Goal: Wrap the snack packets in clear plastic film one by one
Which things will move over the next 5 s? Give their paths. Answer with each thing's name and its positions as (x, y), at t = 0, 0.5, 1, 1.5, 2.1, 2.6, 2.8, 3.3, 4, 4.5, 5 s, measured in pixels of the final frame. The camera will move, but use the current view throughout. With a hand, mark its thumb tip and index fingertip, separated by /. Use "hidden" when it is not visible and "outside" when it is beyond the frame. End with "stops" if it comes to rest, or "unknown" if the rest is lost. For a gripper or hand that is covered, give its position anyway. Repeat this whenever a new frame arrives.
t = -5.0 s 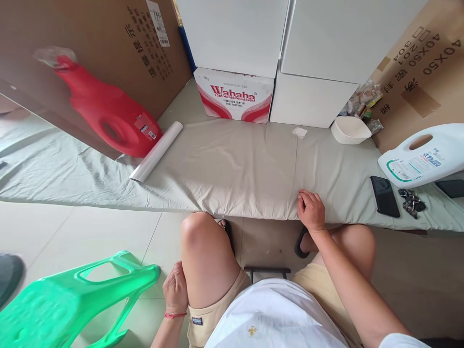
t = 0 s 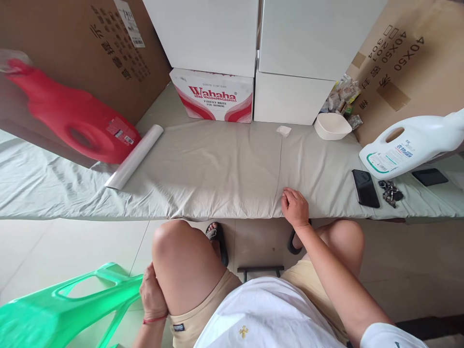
cream square plastic bowl: (333, 126) (333, 126) (331, 122) (347, 133) (346, 127) (341, 118) (342, 121) (332, 122) stops
right hand: (286, 195)/(280, 193) (302, 176)/(299, 181) (331, 142)/(333, 132) (341, 143)/(342, 142) (339, 138)/(340, 139) (332, 128)/(331, 128) (333, 131)/(333, 130) unknown

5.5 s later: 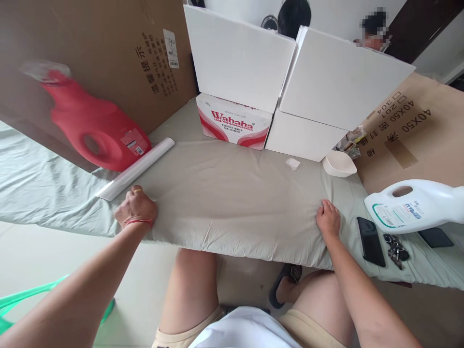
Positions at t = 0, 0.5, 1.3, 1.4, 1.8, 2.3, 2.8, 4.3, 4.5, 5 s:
white paper cup with blue print: hidden hidden hidden hidden hidden hidden (190, 105) hidden (192, 120) (255, 154)
crumpled piece of clear plastic film: hidden hidden hidden hidden hidden hidden hidden hidden (188, 121) (250, 158)
left hand: (143, 197)/(140, 191) (145, 201)/(148, 198) (145, 199)/(148, 196) (144, 199)/(148, 196) (145, 199)/(148, 196) (145, 197)/(148, 196) (149, 195)/(144, 192) unknown
right hand: (322, 208)/(320, 201) (322, 208)/(320, 201) (322, 208)/(320, 201) (322, 208)/(320, 201) (322, 208)/(320, 201) (321, 208)/(320, 202) (322, 208)/(320, 201) (321, 209)/(319, 202) (321, 209)/(320, 203) (309, 203)/(305, 203)

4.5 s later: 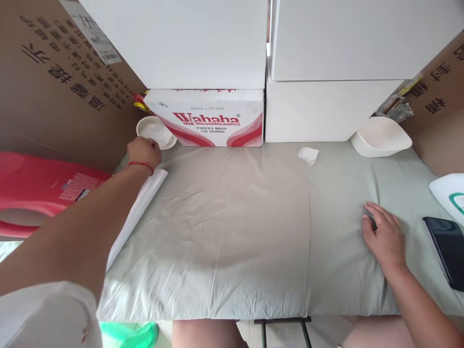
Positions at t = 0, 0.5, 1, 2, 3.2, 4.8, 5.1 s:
white paper cup with blue print: (156, 133) (242, 181) (329, 206) (386, 134) (384, 130) stops
crumpled piece of clear plastic film: (157, 133) (241, 181) (331, 205) (314, 148) stops
left hand: (156, 146)/(157, 146) (232, 206)/(235, 205) (325, 241)/(328, 232) (282, 214)/(284, 203) (282, 212)/(282, 213) (170, 118)/(159, 109) (171, 120)/(161, 111)
right hand: (365, 218)/(361, 207) (349, 220)/(342, 217) (372, 194)/(335, 187) (410, 140)/(385, 116) (361, 154)/(354, 151) (286, 224)/(281, 221) (287, 224)/(282, 221)

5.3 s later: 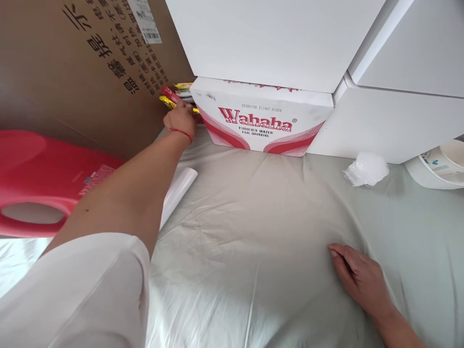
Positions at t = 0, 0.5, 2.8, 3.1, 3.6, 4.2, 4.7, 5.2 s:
translucent red plastic bowl: (190, 112) (188, 138) outside outside outside outside outside outside
bunch of colorful snack packets: (178, 98) (164, 126) (299, 176) stops
left hand: (193, 117)/(191, 111) (188, 152)/(184, 150) (312, 239)/(307, 238) stops
right hand: (334, 254)/(326, 250) (336, 253)/(325, 249) outside/(461, 276) (457, 250)/(450, 241) (455, 234)/(449, 217) (462, 232)/(460, 231) outside outside/(460, 207)

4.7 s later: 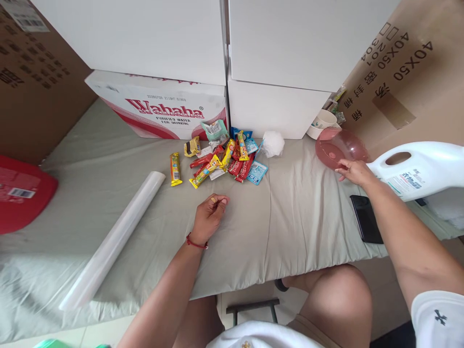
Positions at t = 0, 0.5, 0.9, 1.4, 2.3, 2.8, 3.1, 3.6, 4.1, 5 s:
crumpled piece of clear plastic film: (273, 143) (273, 143) (273, 143) (271, 142) (273, 142) (274, 143) (274, 142) (274, 143) (279, 146) (279, 170)
roll of plastic film: (114, 241) (114, 241) (114, 241) (114, 241) outside (2, 252) stops
left hand: (227, 200)/(229, 203) (227, 200)/(230, 202) (225, 200)/(229, 198) (213, 202)/(221, 198) (22, 271)/outside (184, 212)/(191, 207) (237, 188)/(243, 186) (242, 194)/(249, 192) (242, 193)/(248, 191) (242, 185)/(250, 186)
right hand: (336, 171)/(338, 171) (337, 169)/(336, 163) (335, 162)/(337, 151) (267, 143)/(275, 129) (273, 148)/(276, 137) (277, 141)/(279, 138) (278, 143)/(276, 143) (279, 142)/(278, 144) (285, 142)/(286, 144) (277, 169)/(283, 169)

